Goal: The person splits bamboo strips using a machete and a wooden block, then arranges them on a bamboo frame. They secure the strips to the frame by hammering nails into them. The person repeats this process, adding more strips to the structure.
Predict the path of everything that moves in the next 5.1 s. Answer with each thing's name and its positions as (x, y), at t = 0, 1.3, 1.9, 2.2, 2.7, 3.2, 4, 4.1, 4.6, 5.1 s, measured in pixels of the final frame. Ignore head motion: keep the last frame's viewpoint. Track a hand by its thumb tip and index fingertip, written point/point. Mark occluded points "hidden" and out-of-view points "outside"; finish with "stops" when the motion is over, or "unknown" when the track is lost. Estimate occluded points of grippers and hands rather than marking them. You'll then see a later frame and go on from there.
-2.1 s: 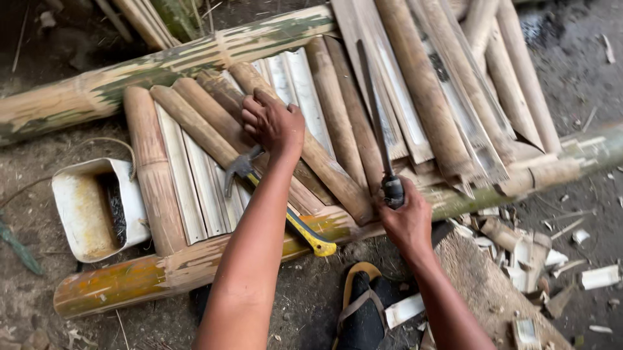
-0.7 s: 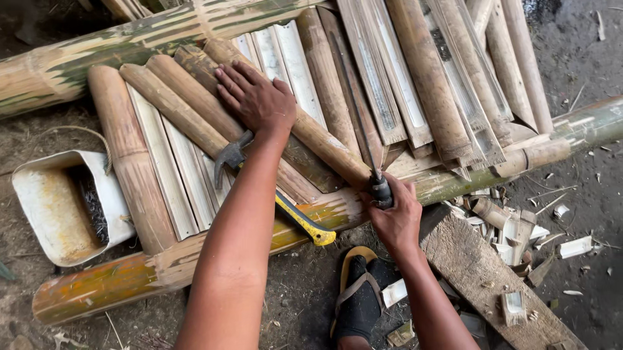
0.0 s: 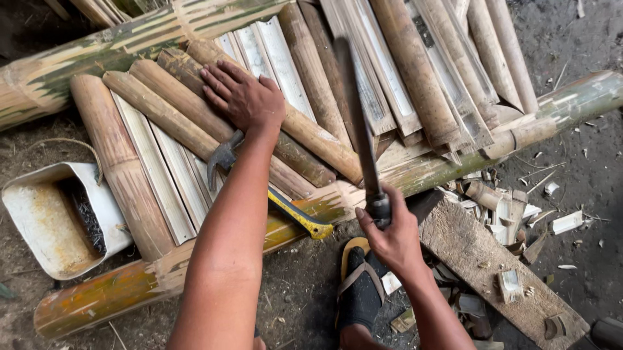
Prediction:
machete with dark handle: (362, 136) (370, 233) (448, 201) (552, 258) (511, 241) (537, 241) (598, 289) (502, 244) (481, 232) (448, 242)
tan split bamboo strip: (280, 114) (284, 109) (284, 101) (373, 171) (421, 262) (429, 274) (418, 292) (406, 269) (406, 268) (392, 280)
left hand: (261, 76)/(214, 59) (263, 71)/(220, 55) (311, 141)/(306, 103) (421, 193)/(403, 154) (410, 275)/(403, 259) (419, 290)/(415, 273) (404, 303)/(403, 287) (394, 284)/(391, 274) (386, 287)/(387, 276) (386, 282)/(382, 276)
right hand: (360, 210)/(374, 190) (386, 295)/(399, 270) (418, 279)/(433, 262) (475, 315)/(491, 305) (460, 286)/(467, 287) (474, 295)/(486, 292) (477, 323)/(493, 320) (452, 289)/(464, 287) (435, 287)/(443, 286) (425, 283)/(432, 282)

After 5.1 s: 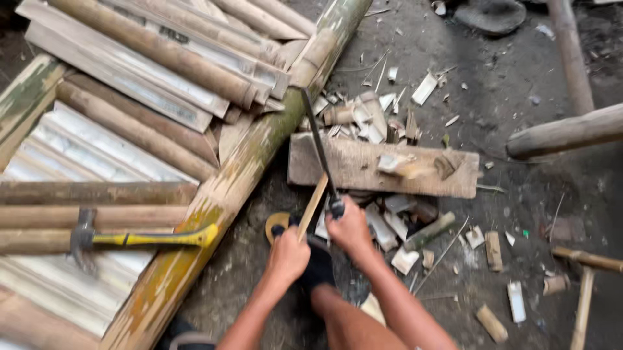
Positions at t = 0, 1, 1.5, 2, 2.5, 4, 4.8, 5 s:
machete with dark handle: (321, 156) (331, 129) (344, 113) (341, 125) (341, 129) (332, 127) (327, 123) (270, 102)
tan split bamboo strip: (307, 216) (249, 156) (248, 150) (260, 138) (255, 137) (250, 121) (226, 137) (176, 144)
left hand: (301, 221)/(299, 219) (263, 157)/(265, 162) (277, 153)/(278, 157) (291, 147)/(289, 146) (291, 141)/(292, 144) (276, 133)/(276, 134) (245, 159)/(243, 142) (216, 170)/(212, 135)
right hand: (329, 198)/(335, 193) (346, 199)/(357, 181) (344, 193)/(357, 180) (355, 201)/(366, 187) (349, 189)/(357, 184) (350, 183)/(360, 170) (344, 190)/(359, 161) (266, 167)/(267, 130)

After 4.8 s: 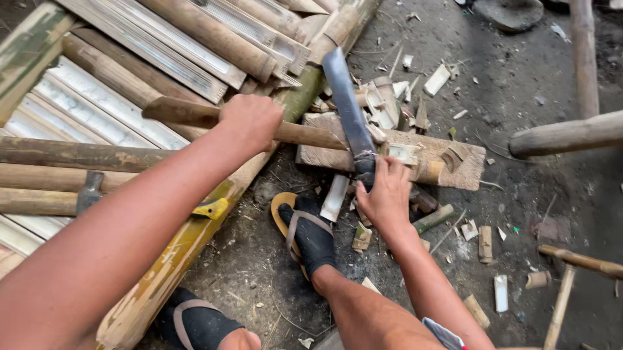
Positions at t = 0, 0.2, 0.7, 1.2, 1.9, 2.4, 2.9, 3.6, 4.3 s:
machete with dark handle: (350, 117) (302, 87) stops
tan split bamboo strip: (248, 122) (201, 123) (113, 126) (68, 144) (72, 147) stops
yellow and black claw hammer: (202, 210) (202, 210) (202, 210) (202, 210) (202, 210) (133, 157) (105, 121) (71, 92) (97, 120)
small metal nail: hidden hidden hidden hidden hidden (21, 193) (19, 167) (64, 144) (36, 140)
left hand: (266, 145)/(265, 128) (237, 154)/(236, 118) (110, 167)/(74, 148) outside (8, 335)/(23, 335) (21, 195)/(17, 192) (18, 167)/(12, 166) (67, 147)/(60, 137) (31, 142)/(35, 144)
right hand: (361, 185)/(379, 157) (291, 154)/(297, 117) (157, 137)/(136, 118) (104, 167)/(73, 156) (47, 266)/(45, 255) (139, 173)/(145, 159) (100, 134)/(103, 121) (70, 107)/(46, 84) (99, 130)/(128, 129)

